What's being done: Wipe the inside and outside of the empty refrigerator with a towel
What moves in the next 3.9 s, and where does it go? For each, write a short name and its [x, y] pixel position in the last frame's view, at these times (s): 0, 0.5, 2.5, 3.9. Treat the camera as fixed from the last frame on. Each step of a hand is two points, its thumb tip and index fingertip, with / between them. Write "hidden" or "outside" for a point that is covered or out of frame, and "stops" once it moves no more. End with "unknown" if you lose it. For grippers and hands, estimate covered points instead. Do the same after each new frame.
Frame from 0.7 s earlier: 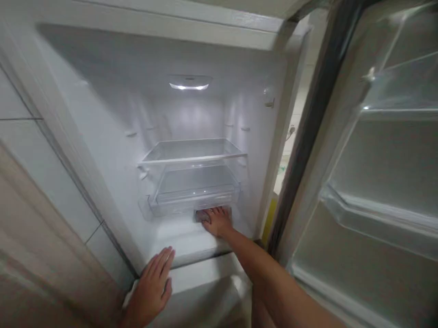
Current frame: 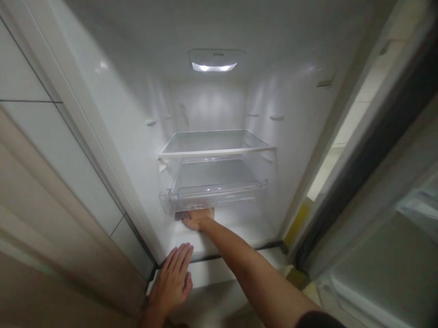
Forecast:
gray-brown towel: [223, 218] [219, 224] [189, 220] [196, 214]

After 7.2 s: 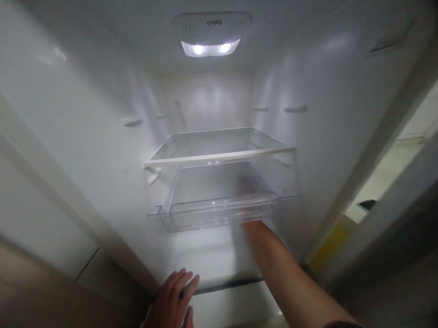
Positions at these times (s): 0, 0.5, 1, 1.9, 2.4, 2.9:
gray-brown towel: hidden hidden [188, 231] [264, 224] [261, 222] [227, 217]

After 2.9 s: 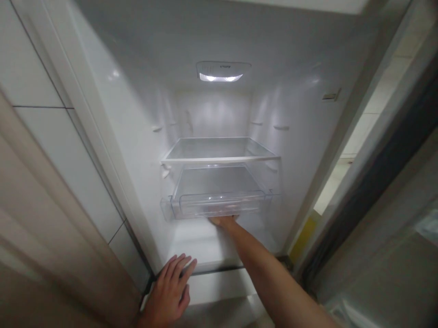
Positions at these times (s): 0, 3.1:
gray-brown towel: [223, 214] [197, 222]
right hand: [205, 211]/[207, 209] [183, 225]/[184, 218]

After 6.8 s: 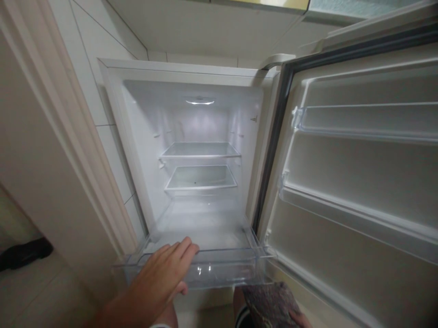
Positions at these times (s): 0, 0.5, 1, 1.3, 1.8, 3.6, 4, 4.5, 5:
gray-brown towel: hidden hidden hidden [201, 181] hidden [185, 176] [203, 185] [208, 174] [184, 180]
clear plastic fridge drawer: [198, 251] [198, 223] [199, 209] stops
left hand: [176, 282]/[196, 257] [186, 243]/[198, 228] [190, 222]/[198, 212] [185, 237]/[193, 225] [178, 244]/[191, 226] [179, 266]/[191, 240] [179, 254]/[190, 237] [181, 261]/[192, 240] [178, 261]/[190, 240]

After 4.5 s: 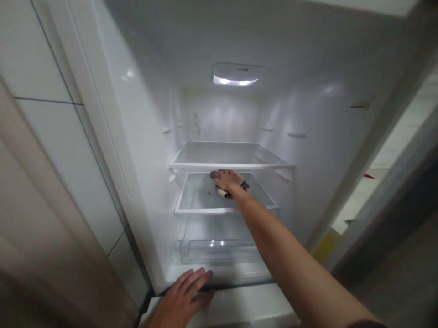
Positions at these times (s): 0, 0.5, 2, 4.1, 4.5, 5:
gray-brown towel: [229, 184] [200, 195] [207, 179] [204, 193] [252, 193] [227, 168]
left hand: [199, 326]/[215, 293] outside/[213, 293] [203, 299]/[214, 290] [201, 319]/[214, 291] [198, 303]/[216, 292] [202, 295]/[214, 290]
right hand: [208, 179]/[210, 175] [185, 196]/[183, 189] [193, 178]/[195, 174] [188, 201]/[185, 192] [236, 190]/[238, 184] [217, 161]/[221, 157]

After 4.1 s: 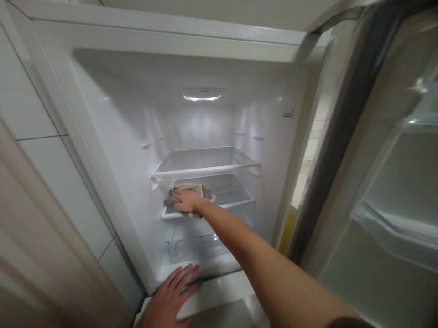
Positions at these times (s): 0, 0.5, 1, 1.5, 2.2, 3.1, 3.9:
gray-brown towel: [189, 197] [233, 192] [210, 172] [190, 180] [233, 182] [215, 179] [186, 198]
left hand: [192, 310]/[202, 282] [189, 296]/[204, 283] [194, 291]/[204, 284] [190, 295]/[202, 285] [189, 294]/[203, 282] [196, 293]/[203, 282] [189, 320]/[202, 284]
right hand: [173, 206]/[171, 198] [218, 190]/[220, 185] [200, 166]/[204, 162] [178, 183]/[177, 177] [222, 174]/[224, 175] [200, 176]/[203, 174] [173, 198]/[171, 200]

